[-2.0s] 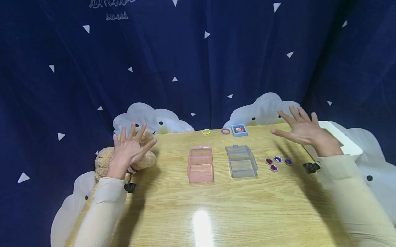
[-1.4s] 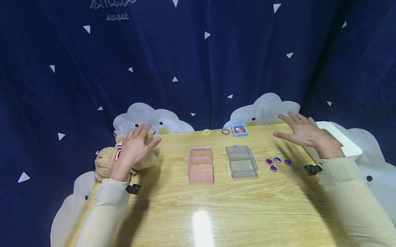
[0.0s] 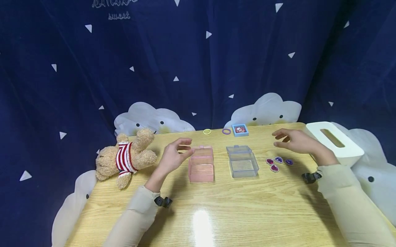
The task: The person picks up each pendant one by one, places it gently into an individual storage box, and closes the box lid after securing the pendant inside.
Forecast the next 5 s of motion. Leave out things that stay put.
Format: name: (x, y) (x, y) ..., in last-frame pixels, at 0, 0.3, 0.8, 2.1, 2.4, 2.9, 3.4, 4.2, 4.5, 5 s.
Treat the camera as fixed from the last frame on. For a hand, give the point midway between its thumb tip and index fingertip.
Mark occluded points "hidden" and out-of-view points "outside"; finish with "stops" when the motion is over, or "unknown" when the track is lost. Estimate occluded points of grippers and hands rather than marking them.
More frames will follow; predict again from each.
magenta heart pendant: (270, 161) (270, 161) (270, 161) (270, 161) (269, 159) (266, 155) (255, 154) (246, 162) (245, 164) (243, 166)
left hand: (195, 145) (206, 150) (222, 159) (235, 165) stops
right hand: (274, 140) (273, 146) (272, 155) (269, 162) (268, 160) (267, 156) (256, 156) (247, 164) stops

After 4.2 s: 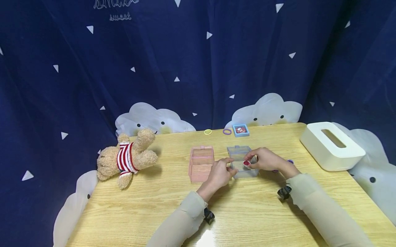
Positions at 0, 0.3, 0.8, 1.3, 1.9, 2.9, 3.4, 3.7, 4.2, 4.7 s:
magenta heart pendant: (275, 169) (275, 169) (275, 169) (275, 169) (275, 169) (275, 168) (275, 168) (275, 169) (273, 164) (262, 156)
right hand: (248, 165) (246, 166) (247, 166) (253, 158) (270, 159) (275, 170) (275, 170) (275, 170) (274, 165) (263, 157)

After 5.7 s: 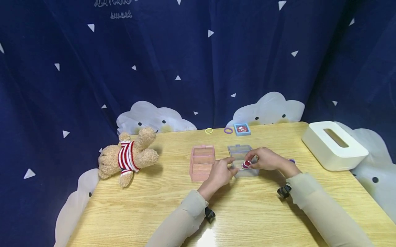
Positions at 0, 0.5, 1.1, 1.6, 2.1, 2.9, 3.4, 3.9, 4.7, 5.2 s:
magenta heart pendant: (247, 163) (250, 172) stops
purple heart pendant: (282, 160) (282, 160) (282, 160) (282, 160) (282, 160) (282, 160) (281, 159) (280, 159) (268, 150) (250, 152)
left hand: (238, 163) (238, 163) (237, 163) (225, 156) (206, 155) (196, 163) stops
right hand: (249, 165) (249, 165) (252, 160) (260, 151) (268, 149) (279, 156) (281, 159) (281, 159) (269, 151) (252, 154)

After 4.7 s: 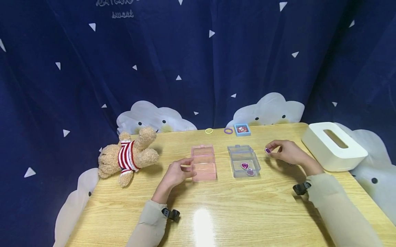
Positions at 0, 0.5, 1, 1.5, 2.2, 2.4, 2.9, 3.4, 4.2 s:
purple heart pendant: (268, 150) (250, 152) (231, 157) (219, 159) (209, 166) (207, 167) stops
right hand: (269, 152) (252, 154) (233, 158) (220, 159) (210, 168) (208, 169) (208, 169) (209, 168) (223, 159)

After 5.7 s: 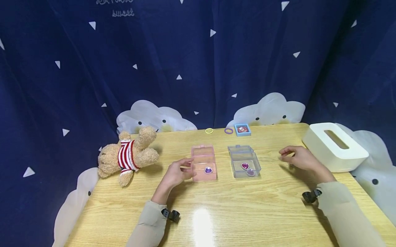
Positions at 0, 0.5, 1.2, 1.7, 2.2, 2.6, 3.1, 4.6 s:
purple heart pendant: hidden (291, 161) (291, 161) (281, 158) (265, 155) (251, 155) (233, 157) (207, 167)
right hand: (281, 155) (290, 160) (290, 162) (280, 159) (265, 156) (252, 157) (233, 159) (208, 169)

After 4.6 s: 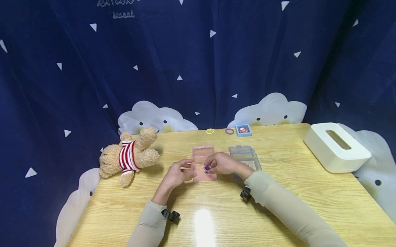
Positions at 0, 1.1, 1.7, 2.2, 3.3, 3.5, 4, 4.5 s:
purple heart pendant: (207, 167) (204, 176) stops
right hand: (209, 170) (210, 165) (214, 153) (215, 153) (216, 147) (217, 146) (216, 149) (216, 150)

